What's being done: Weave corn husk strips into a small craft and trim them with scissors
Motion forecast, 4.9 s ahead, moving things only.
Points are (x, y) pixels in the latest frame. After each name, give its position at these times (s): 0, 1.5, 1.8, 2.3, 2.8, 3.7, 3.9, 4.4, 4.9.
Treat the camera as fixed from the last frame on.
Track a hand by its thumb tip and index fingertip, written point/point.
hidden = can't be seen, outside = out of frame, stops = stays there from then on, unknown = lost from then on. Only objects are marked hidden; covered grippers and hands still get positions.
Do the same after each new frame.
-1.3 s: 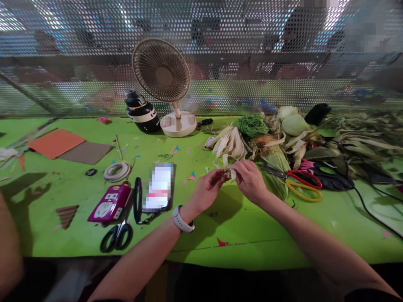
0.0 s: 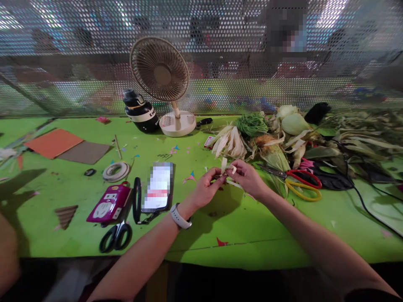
woven pale corn husk strips: (226, 173) (231, 180) (229, 174) (228, 173) (223, 175) (223, 181) (226, 184) (226, 183) (228, 178)
left hand: (228, 178)/(226, 177) (231, 184)/(234, 186) (231, 181)/(231, 182) (231, 182)/(230, 182) (225, 175)/(224, 179) (232, 185)/(230, 185) (231, 189)/(231, 188) (233, 189)/(230, 190) (233, 185)/(228, 180)
right hand: (226, 172)/(229, 173) (228, 176)/(228, 177) (229, 169)/(232, 155) (236, 165)/(233, 172) (236, 168)/(231, 165) (228, 183)/(227, 187) (230, 185)/(227, 188) (223, 181)/(227, 180) (226, 170)/(229, 177)

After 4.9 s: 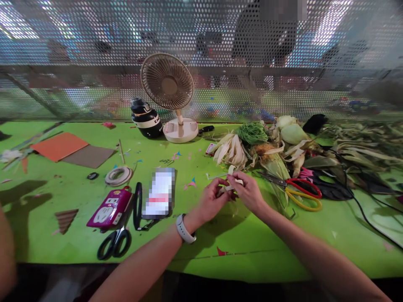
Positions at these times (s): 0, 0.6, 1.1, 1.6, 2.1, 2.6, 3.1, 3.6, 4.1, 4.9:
woven pale corn husk strips: (229, 185) (230, 179) (234, 184) (231, 189) (229, 187) (222, 176) (218, 175) (222, 180) (225, 179) (229, 181)
left hand: (235, 192)/(229, 187) (225, 181)/(224, 192) (220, 180)/(228, 180) (236, 194)/(233, 198) (237, 196)/(232, 197) (225, 179)/(222, 183) (223, 177)/(221, 181) (224, 181)/(227, 183) (226, 182)/(226, 191) (234, 189)/(231, 187)
right hand: (228, 178)/(230, 184) (240, 168)/(238, 175) (231, 177)/(231, 183) (238, 170)/(229, 174) (226, 182)/(226, 184) (229, 178)/(234, 183) (229, 180)/(232, 188) (230, 178)/(222, 177) (231, 175)/(225, 175) (232, 175)/(227, 178)

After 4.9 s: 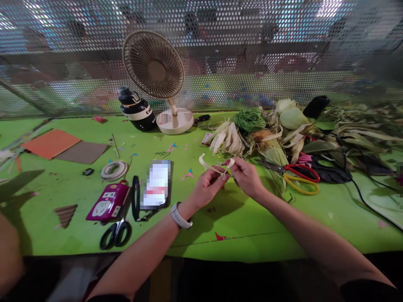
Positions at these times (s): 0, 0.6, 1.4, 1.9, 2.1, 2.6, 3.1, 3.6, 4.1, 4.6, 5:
left hand: (230, 178)/(227, 176) (217, 175)/(218, 173) (218, 168)/(217, 171) (222, 169)/(219, 166) (213, 166)/(220, 169) (223, 171)/(222, 171) (222, 172)/(221, 171) (227, 179)/(225, 180) (231, 183)/(231, 182) (218, 174)/(220, 173) (219, 173)/(220, 176)
right hand: (228, 163)/(223, 167) (230, 162)/(225, 167) (227, 164)/(228, 169) (223, 165)/(224, 178) (220, 171)/(226, 178) (225, 170)/(226, 174) (224, 171)/(224, 175) (222, 172)/(219, 171) (229, 164)/(225, 165) (228, 171)/(225, 170) (223, 176)/(220, 177)

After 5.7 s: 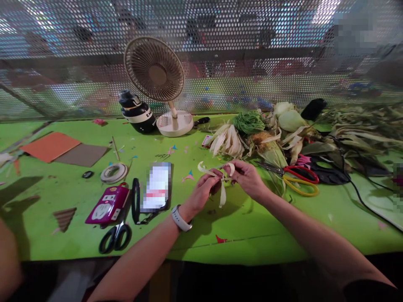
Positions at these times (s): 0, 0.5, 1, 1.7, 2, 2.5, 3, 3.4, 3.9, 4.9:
woven pale corn husk strips: (223, 177) (216, 169) (218, 170) (216, 169) (215, 169) (215, 168) (215, 167) (215, 168) (219, 170) (220, 168)
left hand: (220, 177)/(221, 178) (216, 168)/(215, 170) (218, 170)/(219, 172) (215, 169)/(216, 171) (216, 170)/(215, 168) (217, 171)/(216, 167) (219, 172)/(218, 167) (218, 171)/(217, 165) (219, 175)/(219, 169) (221, 173)/(220, 164)
right hand: (225, 169)/(223, 171) (229, 174)/(227, 163) (222, 182)/(216, 178) (221, 184)/(210, 183) (222, 186)/(211, 186) (221, 187)/(216, 186) (221, 188)/(215, 185) (222, 187)/(218, 185) (226, 175)/(223, 174) (223, 170)/(225, 171)

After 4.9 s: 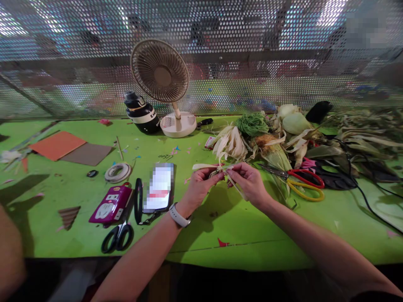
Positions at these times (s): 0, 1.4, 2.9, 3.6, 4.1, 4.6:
woven pale corn husk strips: (224, 170) (218, 169) (225, 176) (223, 173) (227, 180) (231, 190)
left hand: (224, 176)/(223, 166) (219, 169)/(217, 169) (232, 183)/(229, 186) (227, 178)/(225, 182) (228, 182)/(225, 182) (234, 197)/(236, 195)
right hand: (227, 173)/(229, 174) (230, 178)/(220, 175) (226, 172)/(224, 172) (227, 174)/(231, 176) (230, 183)/(238, 184) (225, 184)/(231, 185)

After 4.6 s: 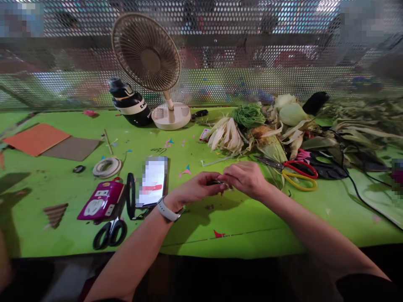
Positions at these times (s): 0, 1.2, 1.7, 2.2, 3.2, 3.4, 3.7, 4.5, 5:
woven pale corn husk strips: (226, 183) (224, 180) (223, 163) (222, 167) (217, 169) (219, 171) (219, 172) (221, 166) (222, 164)
left hand: (229, 189)/(231, 188) (226, 194)/(227, 183) (216, 168)/(204, 147) (220, 169)/(222, 168) (219, 169)/(219, 166) (219, 168)/(219, 166) (219, 169)/(219, 167) (222, 170)/(219, 163) (221, 169)/(218, 163)
right hand: (220, 177)/(227, 178) (219, 187)/(229, 190) (224, 162)/(228, 170) (221, 165)/(224, 175) (222, 178)/(218, 178) (225, 177)/(213, 175) (225, 181)/(217, 179) (226, 167)/(227, 172) (224, 166)/(226, 171)

